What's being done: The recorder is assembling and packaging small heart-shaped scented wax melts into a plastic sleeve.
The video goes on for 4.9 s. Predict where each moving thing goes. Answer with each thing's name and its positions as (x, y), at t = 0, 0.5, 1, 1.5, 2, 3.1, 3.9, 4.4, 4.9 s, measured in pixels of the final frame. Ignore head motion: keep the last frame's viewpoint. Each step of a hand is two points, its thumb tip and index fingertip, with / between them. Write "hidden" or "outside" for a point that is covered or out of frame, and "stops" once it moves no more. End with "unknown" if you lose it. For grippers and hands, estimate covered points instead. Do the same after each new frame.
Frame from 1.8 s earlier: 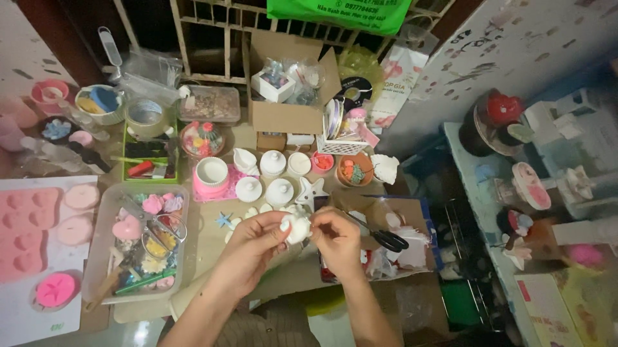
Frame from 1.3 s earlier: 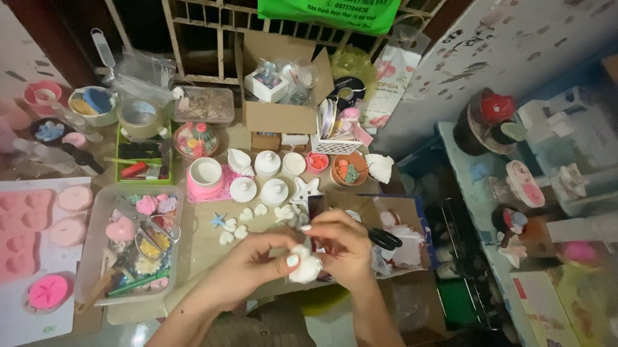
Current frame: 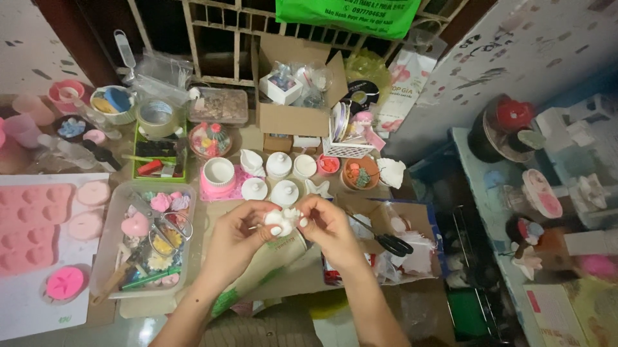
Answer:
white heart-shaped wax melt: (281, 222) (287, 227) (291, 235) (298, 234) (291, 241) (291, 241) (259, 259) hidden hidden
roll of plastic wrap with green print: (259, 270) (259, 270) (259, 270) (259, 270) (259, 270) (259, 270) (259, 270) (259, 270) (217, 256)
left hand: (278, 230)/(278, 211) (284, 232)/(286, 216) (290, 244)/(298, 222) (297, 246)/(279, 181) (293, 248)/(279, 183) (287, 250)/(294, 206) (257, 262)/(258, 248) (230, 259)/(232, 254) (179, 305)/(175, 313)
right hand: (297, 224)/(302, 223) (293, 216)/(292, 211) (299, 242)/(305, 220) (310, 240)/(311, 231) (297, 244)/(305, 234) (304, 226)/(298, 222) (265, 272)/(274, 247) (272, 225)/(286, 218) (285, 229)/(295, 227)

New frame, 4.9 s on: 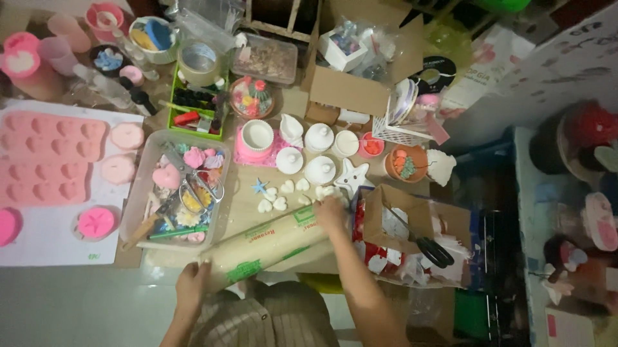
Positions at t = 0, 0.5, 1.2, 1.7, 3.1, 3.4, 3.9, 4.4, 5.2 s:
white heart-shaped wax melt: (304, 200) (304, 200) (304, 200) (298, 194) hidden (300, 200) (293, 233) (289, 238) (290, 239)
roll of plastic wrap with green print: (263, 247) (268, 262) (267, 260) (264, 248) (267, 251) (272, 254) (275, 259) stops
left hand: (205, 261)/(200, 266) (206, 251)/(207, 266) (293, 240)/(295, 236) (294, 244)/(295, 238) (290, 230)/(291, 225) (291, 227)/(294, 221) (291, 229)/(296, 224) (287, 223)/(289, 220) (273, 225)/(274, 221)
right hand: (317, 206)/(327, 206) (308, 224)/(312, 226) (307, 215)/(308, 212) (298, 202)/(301, 194) (296, 202)/(306, 188) (298, 202)/(302, 194) (298, 228)/(287, 220) (292, 228)/(292, 215) (288, 242)/(289, 227)

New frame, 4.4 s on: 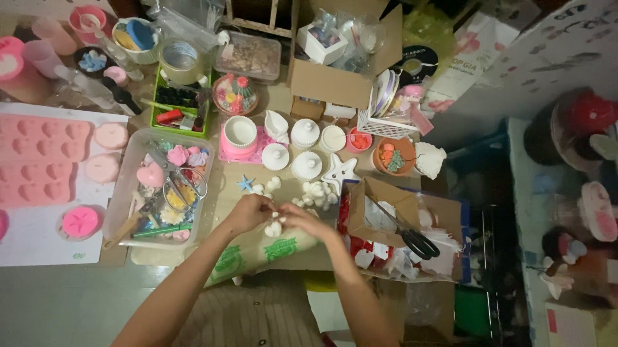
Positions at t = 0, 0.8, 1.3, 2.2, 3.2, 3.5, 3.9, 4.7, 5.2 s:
white heart-shaped wax melt: (273, 229) (274, 229) (278, 227) (278, 230) (277, 228) (280, 227) (279, 226) (277, 227) (256, 183)
black-handled scissors: (404, 232) (404, 232) (404, 232) (396, 281) (324, 278) (320, 275) (317, 273) (289, 272) (346, 270)
left hand: (273, 215)/(275, 212) (260, 218)/(261, 214) (274, 233)/(275, 222) (279, 227)/(279, 226) (277, 228)/(277, 225) (280, 228)/(281, 225) (279, 227)/(282, 224) (277, 227)/(280, 223) (252, 180)/(255, 173)
right hand: (279, 221)/(279, 208) (274, 235)/(275, 219) (284, 232)/(288, 228) (396, 297)/(399, 283) (321, 301)/(333, 286) (321, 300)/(342, 278) (318, 300)/(335, 277) (290, 297)/(306, 275) (340, 277)/(353, 269)

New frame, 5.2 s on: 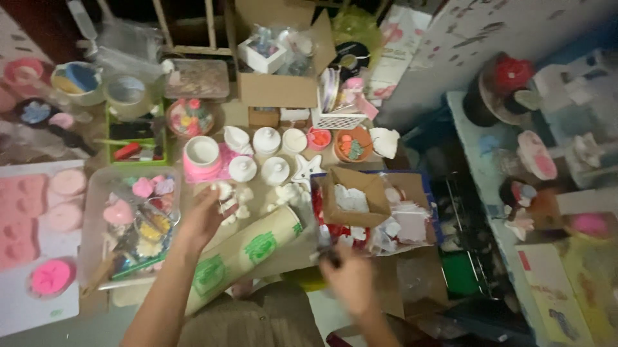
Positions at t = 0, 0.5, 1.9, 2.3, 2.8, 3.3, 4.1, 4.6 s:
white heart-shaped wax melt: (224, 193) (269, 206) (289, 252) (279, 260) (281, 239) (285, 246) (279, 234) (282, 231)
black-handled scissors: (326, 253) (375, 194) (375, 200) stops
left hand: (219, 191)/(221, 184) (260, 200)/(262, 201) (287, 245)/(287, 255) (272, 243)/(292, 252) (277, 242)/(282, 232) (280, 250)/(286, 238) (279, 236)/(273, 210) (288, 243)/(296, 226)
right hand: (322, 260)/(333, 251) (377, 198)/(378, 186) (285, 237)/(299, 216) (283, 260)/(293, 242) (295, 248)/(299, 242) (307, 229)/(306, 232) (287, 230)/(282, 222) (308, 226)/(307, 221)

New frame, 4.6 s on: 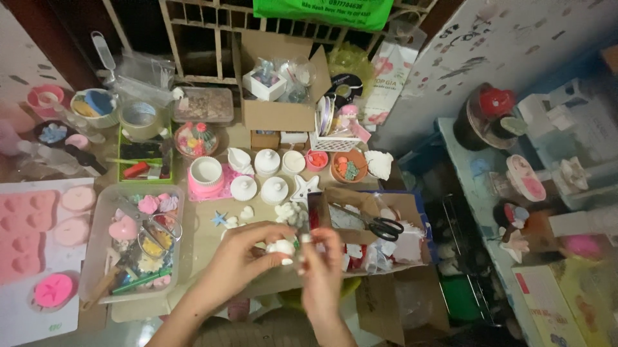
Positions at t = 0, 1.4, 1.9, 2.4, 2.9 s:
white heart-shaped wax melt: (281, 249) (297, 232) (291, 239) (279, 283) (249, 260)
left hand: (287, 259)/(294, 243) (292, 239)/(296, 227) (290, 245)/(294, 231) (271, 289)/(292, 270) (246, 263)/(243, 259)
right hand: (306, 244)/(305, 240) (313, 219)/(315, 217) (299, 226)/(297, 222) (279, 268)/(267, 267) (255, 274)/(252, 265)

